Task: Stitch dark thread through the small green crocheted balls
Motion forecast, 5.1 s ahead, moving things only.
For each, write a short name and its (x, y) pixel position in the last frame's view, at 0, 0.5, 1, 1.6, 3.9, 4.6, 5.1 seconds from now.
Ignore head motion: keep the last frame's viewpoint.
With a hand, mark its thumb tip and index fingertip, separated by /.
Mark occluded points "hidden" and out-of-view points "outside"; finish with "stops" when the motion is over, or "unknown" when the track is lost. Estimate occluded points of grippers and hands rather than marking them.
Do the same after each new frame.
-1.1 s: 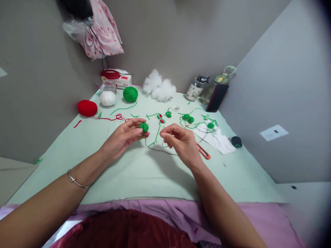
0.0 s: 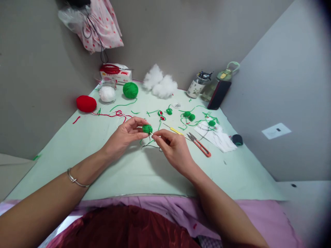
small green crocheted ball: (147, 130) (149, 130) (149, 129) (148, 130) (146, 129) (149, 136) (146, 136)
needle with dark thread: (152, 134) (152, 133) (152, 133) (152, 134) (157, 143) (176, 104) (195, 106)
left hand: (149, 134)/(147, 127) (147, 130)/(146, 126) (147, 131)/(145, 127) (147, 130)/(145, 127) (146, 128)/(146, 126) (152, 136)/(149, 133) (149, 138)/(147, 134)
right hand: (153, 137)/(152, 141) (153, 134)/(152, 139) (153, 134)/(152, 139) (154, 135)/(152, 140) (160, 152)/(162, 158) (175, 101)/(175, 106) unknown

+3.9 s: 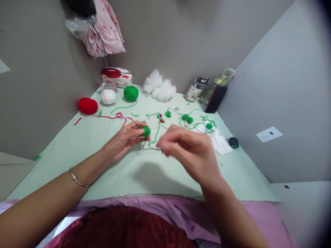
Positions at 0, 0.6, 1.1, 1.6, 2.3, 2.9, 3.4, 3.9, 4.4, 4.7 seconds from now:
small green crocheted ball: (146, 131) (149, 138) (146, 138) (149, 136) (149, 135) (151, 138) stops
needle with dark thread: (157, 144) (174, 108) (192, 110) (219, 112) (157, 137) stops
left hand: (146, 130)/(146, 128) (151, 138)/(148, 135) (148, 139)/(147, 135) (149, 136)/(152, 132) (149, 137)/(152, 131) (151, 140)/(153, 133) (152, 141)/(156, 132) (154, 143)/(155, 134) (152, 145)/(147, 136) (153, 143)/(151, 134)
right hand: (160, 151)/(161, 158) (174, 105)/(174, 110) unknown

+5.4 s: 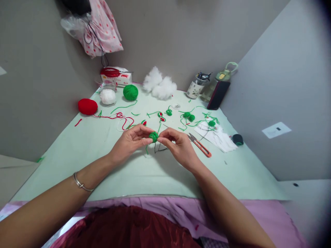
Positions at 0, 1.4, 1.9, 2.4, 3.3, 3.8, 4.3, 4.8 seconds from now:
needle with dark thread: (157, 138) hidden (169, 129) (163, 133) (164, 135) (162, 135) (164, 133) (175, 122)
left hand: (154, 140)/(153, 134) (152, 141)/(150, 138) (152, 135)/(155, 135) (149, 128)/(156, 132) (154, 141)/(155, 134) (154, 140)/(155, 135) (154, 142)/(153, 144) (153, 140)/(149, 144)

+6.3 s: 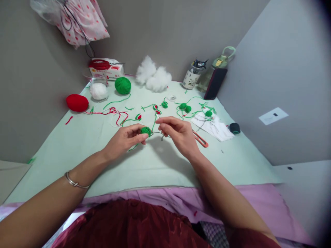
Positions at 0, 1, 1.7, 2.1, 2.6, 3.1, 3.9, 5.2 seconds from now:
small green crocheted ball: (146, 132) (142, 128) (142, 128) (135, 123) (128, 115) (95, 101) (138, 123) (144, 130)
needle with dark thread: (159, 130) (156, 127) (151, 132) (152, 132) (178, 118) (262, 113) (154, 127) (150, 132)
left hand: (149, 136)/(149, 136) (143, 126)/(147, 134) (145, 127)/(145, 136) (136, 119)/(139, 128) (131, 116)/(135, 114) (94, 98)/(97, 102) (136, 123)/(142, 119) (143, 132)/(148, 124)
right hand: (159, 125)/(156, 123) (158, 126)/(157, 131) (153, 131)/(152, 136) (156, 133)/(155, 138) (181, 110)/(184, 96) (275, 111)/(279, 111) (158, 128)/(154, 130) (150, 131)/(150, 135)

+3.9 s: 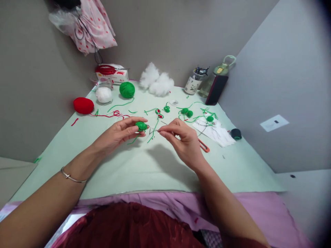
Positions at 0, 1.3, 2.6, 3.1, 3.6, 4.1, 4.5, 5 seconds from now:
small green crocheted ball: (141, 127) (147, 134) (149, 134) (148, 133) (135, 126) (142, 127) (144, 129) (145, 131)
needle with dark thread: (157, 131) (153, 135) (154, 134) (150, 135) (151, 134) (151, 134) (151, 133) (151, 137)
left hand: (140, 127)/(146, 123) (146, 135)/(151, 128) (149, 136)/(151, 130) (151, 137)/(150, 131) (136, 129)/(137, 124) (143, 128)/(144, 123) (145, 131)/(146, 125) (147, 135)/(147, 128)
right hand: (161, 132)/(157, 134) (153, 135)/(153, 138) (154, 134)/(156, 135) (156, 138)/(150, 139) unknown

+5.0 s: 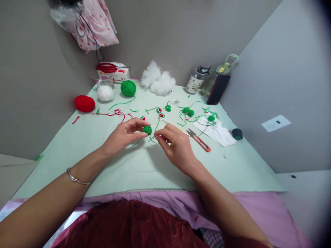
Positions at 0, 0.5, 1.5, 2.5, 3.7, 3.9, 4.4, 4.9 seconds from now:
small green crocheted ball: (147, 130) (148, 132) (148, 133) (137, 137) (148, 137) (150, 139) (150, 140) (147, 139)
needle with dark thread: (153, 136) (151, 136) (152, 135) (273, 105) (197, 126) stops
orange thread snips: (200, 141) (200, 141) (200, 141) (200, 141) (206, 129) (173, 139) (162, 141) (170, 151)
left hand: (149, 134)/(149, 127) (151, 136)/(148, 129) (151, 138)/(151, 131) (142, 133)/(140, 135) (151, 142)/(156, 130) (153, 144)/(158, 130) (153, 145)/(159, 131) (151, 144)/(157, 129)
right hand: (158, 135)/(155, 139) (151, 134)/(154, 138) (154, 136)/(156, 133) (285, 111)/(303, 110) (206, 129)/(203, 133) (175, 140)/(171, 140) (163, 142)/(160, 145) (172, 147)/(170, 149)

